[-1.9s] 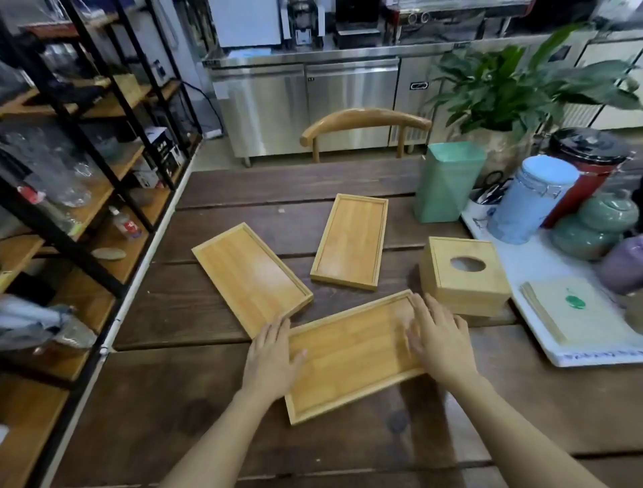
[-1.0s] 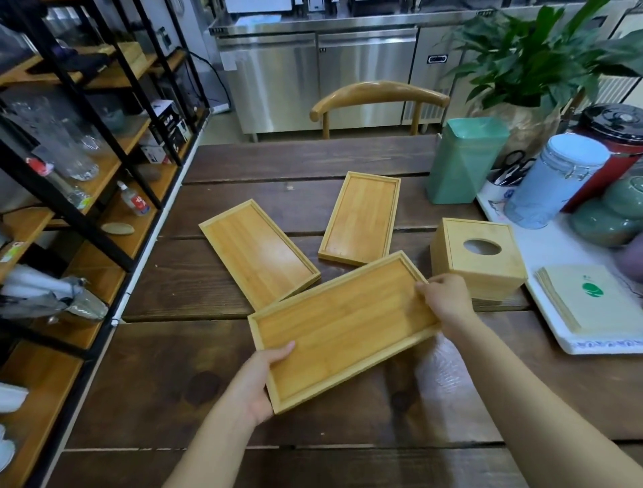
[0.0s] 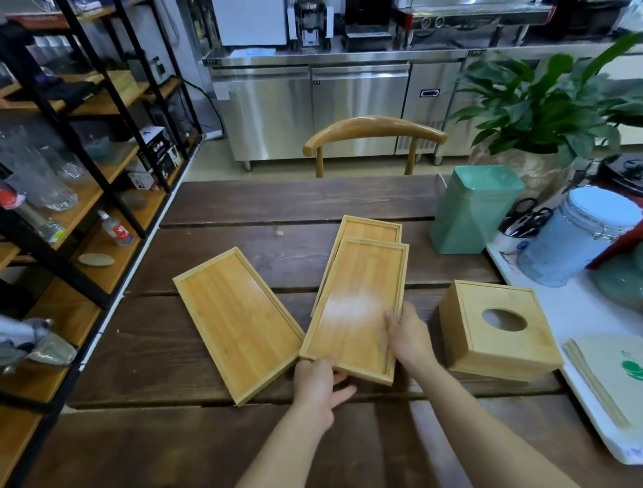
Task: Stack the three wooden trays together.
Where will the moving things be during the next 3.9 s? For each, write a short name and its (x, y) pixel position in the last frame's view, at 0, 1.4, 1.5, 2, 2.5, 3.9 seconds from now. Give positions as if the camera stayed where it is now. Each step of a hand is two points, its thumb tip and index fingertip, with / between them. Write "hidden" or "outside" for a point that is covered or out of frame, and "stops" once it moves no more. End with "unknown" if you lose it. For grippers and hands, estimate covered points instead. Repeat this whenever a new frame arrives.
rectangular wooden tray: (358, 307) (365, 272) (363, 272) (373, 341) stops
rectangular wooden tray: (239, 322) (239, 322) (239, 322) (239, 322) (242, 324) (364, 261)
left hand: (335, 360)/(327, 348) (324, 289)/(323, 272) (321, 291)/(321, 273) (256, 288)/(241, 273) (217, 338)/(203, 329) (330, 279)/(332, 260)
right hand: (388, 309)/(394, 304) (392, 271)/(394, 279) (391, 271)/(392, 279) (319, 282)/(319, 284) (274, 323)/(290, 317) (397, 276)/(390, 279)

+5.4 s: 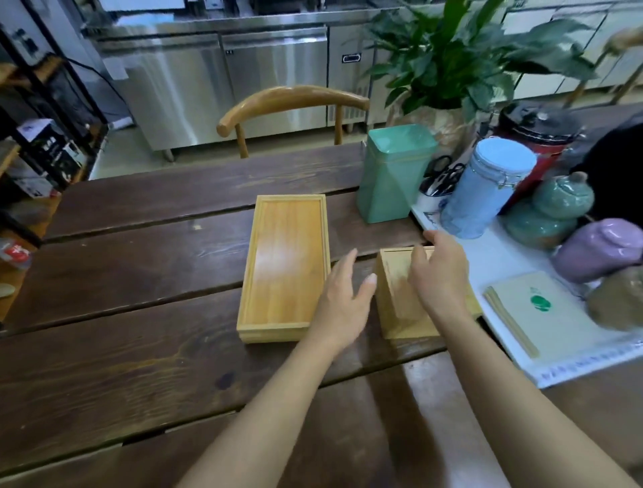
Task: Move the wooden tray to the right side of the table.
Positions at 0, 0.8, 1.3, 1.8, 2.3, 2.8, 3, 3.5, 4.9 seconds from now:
rectangular wooden tray: (275, 332) (275, 332) (275, 332) (275, 332) (308, 338) (410, 382) (440, 376) (456, 361) (467, 355)
rectangular wooden tray: (286, 260) (286, 260) (286, 260) (287, 259) (303, 263) (395, 295) (421, 291) (429, 281) (437, 281)
rectangular wooden tray: (275, 339) (275, 339) (275, 339) (275, 339) (310, 344) (410, 387) (439, 379) (452, 365) (414, 350)
wooden tissue box: (422, 292) (215, 289) (156, 357) (146, 361) stops
left hand: (371, 272)/(356, 245) (185, 288)/(191, 274) (116, 361)/(119, 350) (257, 275)/(240, 264) (273, 289)/(274, 276) (360, 320)/(355, 300) (387, 315)/(376, 297) (396, 276)/(373, 264) (387, 240)/(366, 225)
right hand: (422, 246)/(424, 236) (240, 273)/(251, 272) (167, 344)/(168, 329) (316, 274)/(333, 257) (338, 284)/(335, 269) (428, 324)/(419, 308) (455, 319)/(446, 299) (469, 300)/(456, 286) (450, 258)/(440, 243)

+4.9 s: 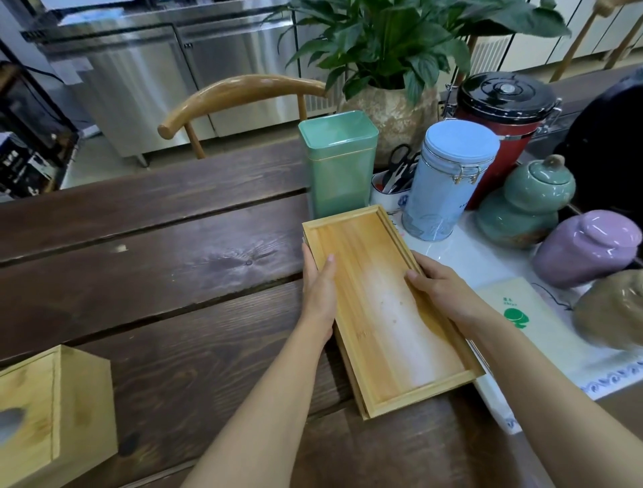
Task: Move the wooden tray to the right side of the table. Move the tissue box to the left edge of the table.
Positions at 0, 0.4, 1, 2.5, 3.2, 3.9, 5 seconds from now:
rectangular wooden tray: (420, 398) (422, 396) (418, 396) (297, 390) hidden hidden hidden
rectangular wooden tray: (385, 304) (384, 303) (384, 301) (312, 355) hidden hidden hidden
rectangular wooden tray: (357, 392) (358, 395) (418, 401) (292, 398) hidden hidden hidden
wooden tissue box: (45, 421) (45, 421) (45, 421) (61, 408) outside outside outside
left hand: (330, 253)/(309, 235) (326, 260)/(307, 239) (348, 307)/(322, 282) outside unknown
right hand: (405, 270)/(391, 254) (405, 265)/(389, 249) (415, 292)/(403, 268) (3, 433)/(43, 400) unknown

